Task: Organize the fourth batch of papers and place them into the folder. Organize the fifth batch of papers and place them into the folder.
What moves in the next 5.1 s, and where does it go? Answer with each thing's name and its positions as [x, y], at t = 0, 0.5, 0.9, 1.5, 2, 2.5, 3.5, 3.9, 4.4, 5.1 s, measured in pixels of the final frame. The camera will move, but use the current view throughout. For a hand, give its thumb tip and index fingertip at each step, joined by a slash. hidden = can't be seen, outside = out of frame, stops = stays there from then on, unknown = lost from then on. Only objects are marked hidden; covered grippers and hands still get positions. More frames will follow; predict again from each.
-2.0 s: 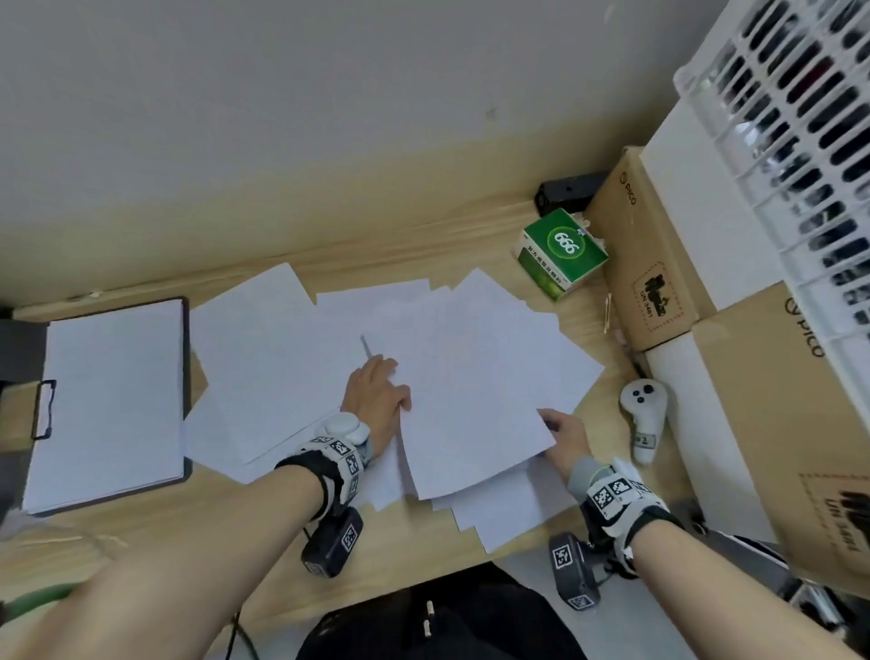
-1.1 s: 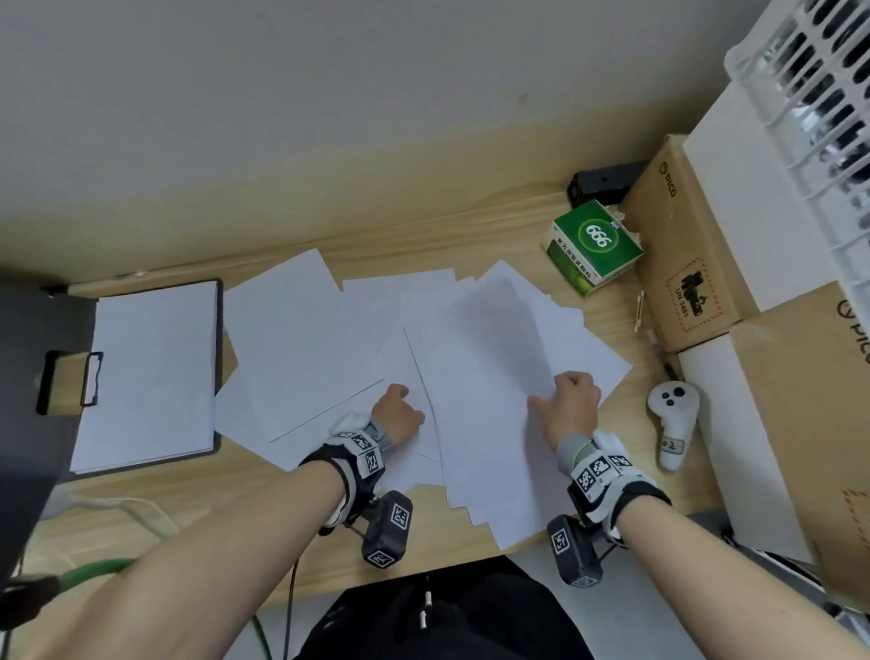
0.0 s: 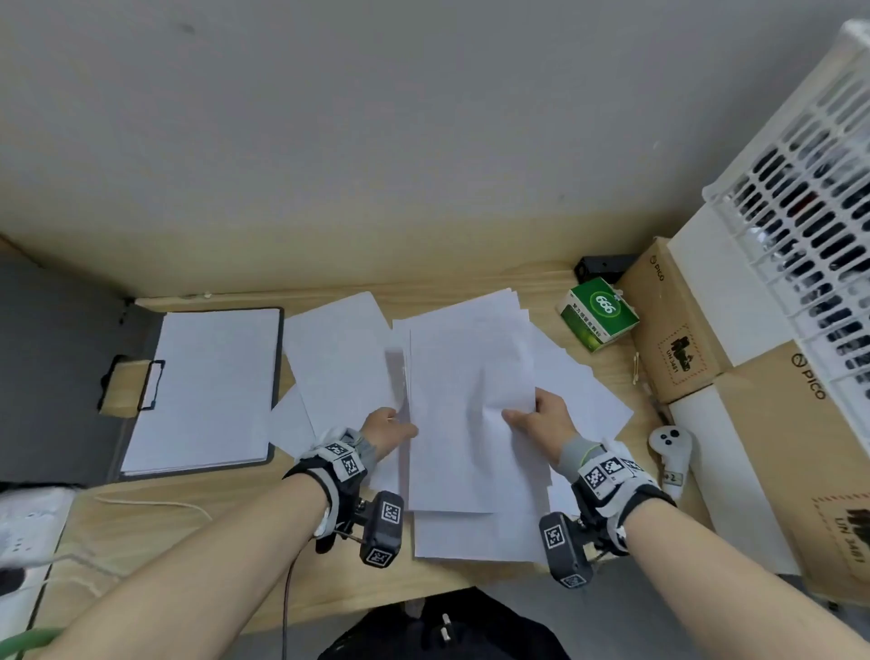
stack of white paper sheets: [472, 425] [425, 390] [425, 287] [429, 354] [425, 370] [380, 360] [221, 383] stops
left hand: [417, 427]/[392, 414] [380, 391]/[374, 392] [365, 336]/[362, 314] [379, 342]/[382, 328] [383, 379]/[376, 363] [332, 379]/[327, 375] [160, 375]/[156, 387] [163, 378]/[149, 394] [186, 355]/[166, 357] [302, 417]/[294, 397]
right hand: [510, 413]/[507, 403] [455, 358]/[455, 344] [473, 321]/[476, 304] [457, 335]/[455, 320] [458, 377]/[461, 363] [411, 360]/[413, 361] [249, 378]/[266, 382] [243, 375]/[256, 377] [346, 357]/[360, 345] [400, 359]/[404, 346]

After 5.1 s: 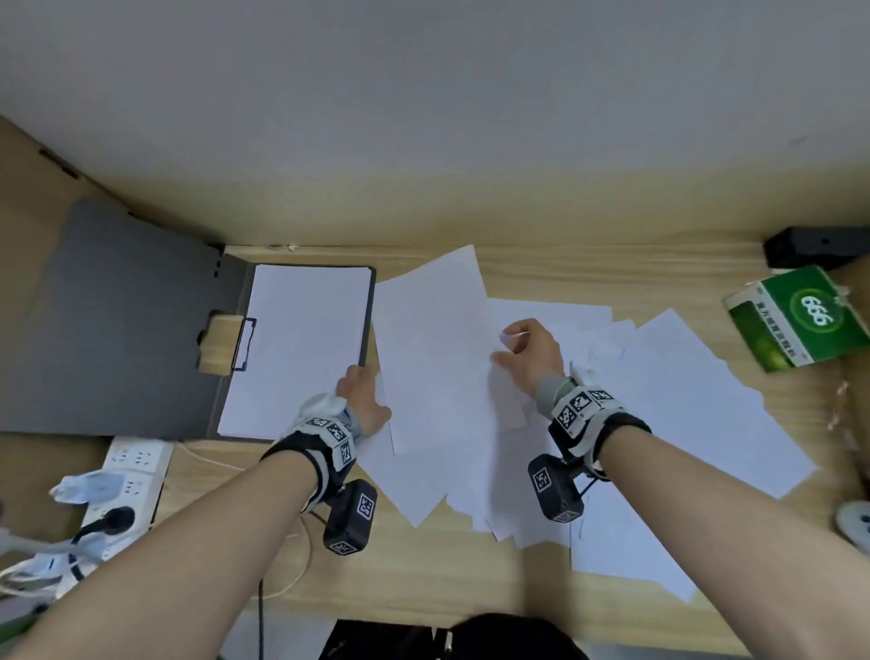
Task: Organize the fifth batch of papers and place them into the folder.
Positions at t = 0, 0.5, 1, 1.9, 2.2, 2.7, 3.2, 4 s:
stack of white paper sheets: [442, 354] [496, 373] [459, 422] [674, 456] [694, 470] [655, 466] [579, 477] [585, 407]
left hand: [381, 405]/[375, 378] [407, 441]/[396, 431] [379, 440]/[376, 465] [540, 467]/[540, 454] [584, 480]/[583, 465] [601, 491]/[580, 470] [531, 498]/[512, 481] [512, 397]/[514, 363]
right hand: [498, 354]/[506, 338] [568, 372]/[565, 366] [523, 444]/[514, 436] [734, 495]/[737, 486] [730, 500]/[740, 497] [700, 509]/[694, 500] [621, 496]/[649, 498] [631, 400]/[640, 366]

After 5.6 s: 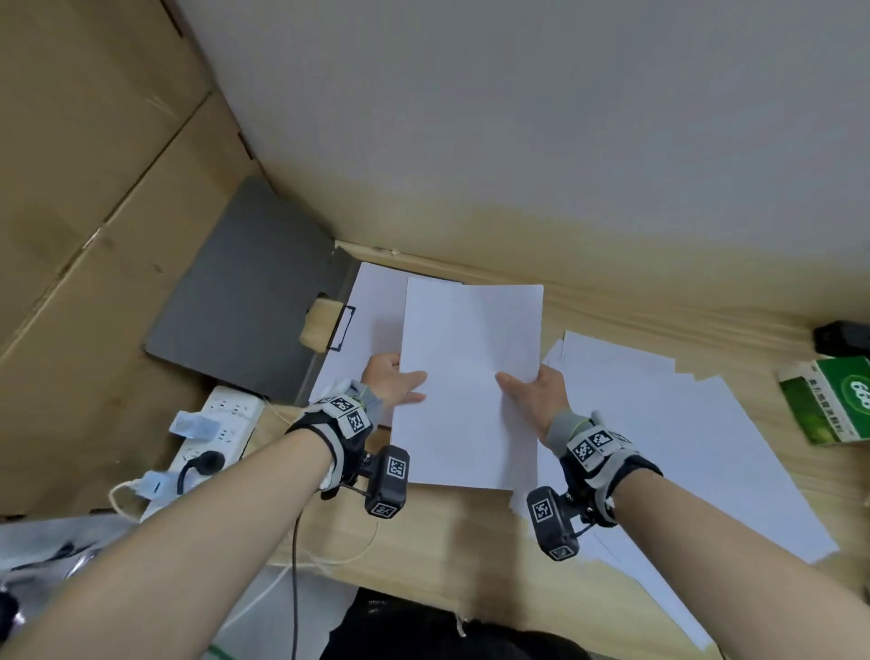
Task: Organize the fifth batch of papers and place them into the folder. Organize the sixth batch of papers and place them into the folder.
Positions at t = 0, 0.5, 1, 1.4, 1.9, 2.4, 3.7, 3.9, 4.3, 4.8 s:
stack of white paper sheets: [469, 384] [428, 356] [397, 347] [395, 347] [385, 342] stops
stack of white paper sheets: hidden hidden hidden hidden hidden [632, 461] [665, 479] [653, 476] [631, 469] [666, 408]
left hand: [425, 376]/[422, 366] [329, 347]/[324, 339] [336, 322]/[334, 329] [347, 329]/[331, 336] [424, 321]/[419, 306] [537, 417]/[535, 423] [553, 439]/[545, 427] [545, 438]/[534, 430] [544, 475]/[546, 480] [584, 442]/[598, 425]
right hand: [501, 375]/[505, 369] [456, 351]/[467, 350] [425, 338]/[436, 338] [424, 340]/[437, 341] [577, 419]/[580, 409] [671, 475]/[697, 457] [744, 501]/[784, 506] [750, 502]/[762, 511] [691, 500]/[694, 505] [696, 461]/[693, 453]

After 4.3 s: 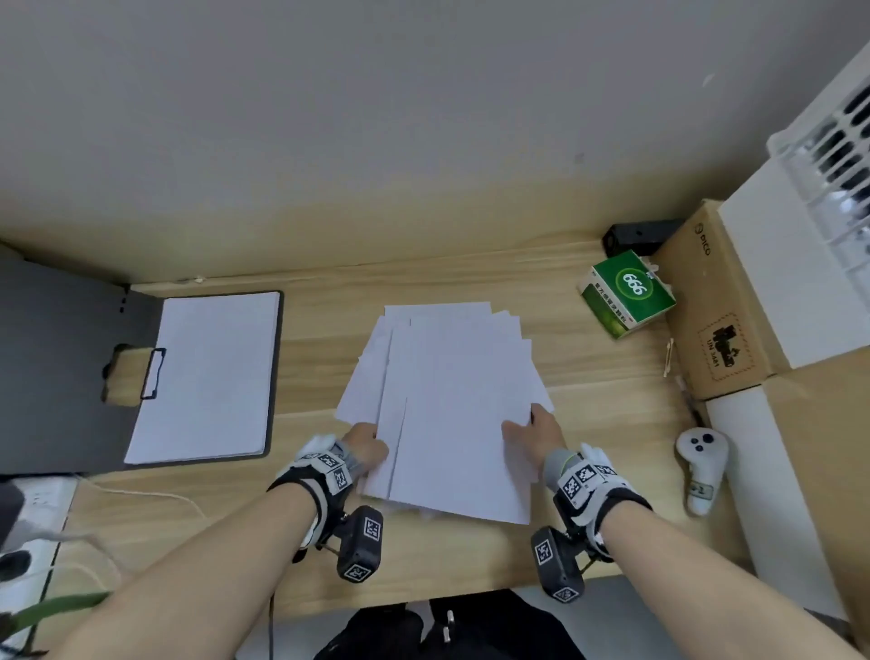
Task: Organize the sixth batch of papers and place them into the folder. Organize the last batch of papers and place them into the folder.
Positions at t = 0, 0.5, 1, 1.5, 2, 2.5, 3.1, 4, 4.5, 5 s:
stack of white paper sheets: [455, 415] [450, 350] [428, 318] [428, 348] [354, 352] [250, 377] [214, 376] [207, 371] stops
stack of white paper sheets: hidden hidden hidden hidden hidden hidden hidden hidden [429, 420] [428, 437]
black wire folder clip: [152, 373] [152, 373] [152, 373] [152, 373] [152, 373] [152, 373] [159, 357] [160, 356] [155, 371] [155, 371]
left hand: [378, 449]/[378, 452] [384, 406]/[398, 386] [385, 331]/[375, 317] [385, 373]/[382, 363] [302, 372]/[292, 385] [149, 393]/[139, 385] [153, 362]/[154, 364] [154, 370]/[143, 358] [285, 389]/[290, 395] [360, 464]/[354, 460]
right hand: [511, 424]/[516, 428] [489, 389]/[488, 382] [463, 333]/[471, 311] [453, 360]/[459, 344] [379, 346]/[386, 343] [272, 364]/[287, 362] [238, 364]/[252, 361] [290, 372]/[284, 366] [437, 416]/[461, 398] [456, 448]/[461, 445]

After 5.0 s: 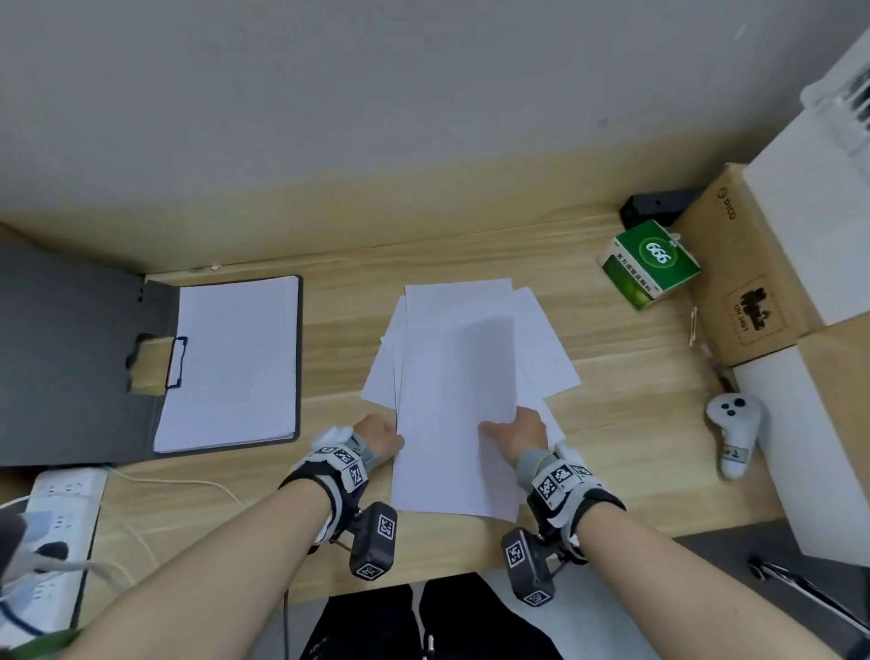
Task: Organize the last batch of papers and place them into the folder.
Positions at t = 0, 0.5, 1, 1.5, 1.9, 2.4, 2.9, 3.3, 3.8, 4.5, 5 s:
stack of white paper sheets: [457, 415] [473, 401] [457, 395] [430, 273] [417, 346] [413, 381] [340, 377] [270, 369] [239, 359] [221, 361] [231, 358]
left hand: [392, 444]/[386, 439] [404, 439]/[399, 438] [392, 428]/[387, 425] [352, 328]/[353, 305] [358, 347]/[347, 329] [358, 399]/[353, 382] [287, 382]/[288, 378] [177, 379]/[175, 390] [179, 356]/[167, 374] [163, 370]/[171, 378] [182, 348]/[164, 346]
right hand: [487, 424]/[491, 421] [516, 410]/[523, 403] [496, 405]/[496, 396] [462, 323]/[466, 300] [447, 338]/[453, 318] [442, 378]/[447, 368] [378, 364]/[382, 363] [305, 349]/[311, 341] [276, 342]/[284, 336] [263, 343]/[268, 337] [327, 354]/[318, 352]

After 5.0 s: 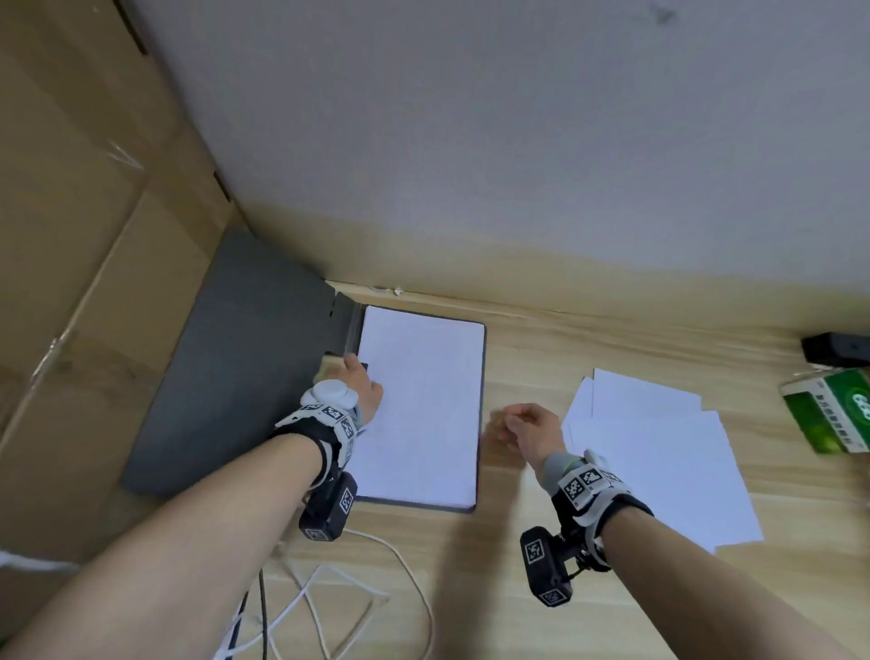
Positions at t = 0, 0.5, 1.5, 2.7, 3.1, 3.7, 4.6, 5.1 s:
stack of white paper sheets: [657, 456] [657, 456] [624, 461] [609, 474] [605, 473] [604, 475] [626, 492] [610, 513]
black wire folder clip: [362, 374] [352, 389] stops
left hand: [370, 380]/[345, 370] [544, 454]/[538, 457] [560, 482]/[540, 445] [559, 483]/[562, 466] [557, 480]/[549, 476] [546, 477]/[553, 459] [551, 475]/[563, 459] [576, 471]/[570, 459]
right hand: [512, 422]/[505, 418] [654, 460]/[650, 429] [681, 459]/[702, 444] [662, 464]/[675, 459] [658, 465]/[673, 461] [654, 469]/[675, 458] [694, 480]/[694, 453] [662, 495]/[663, 465]

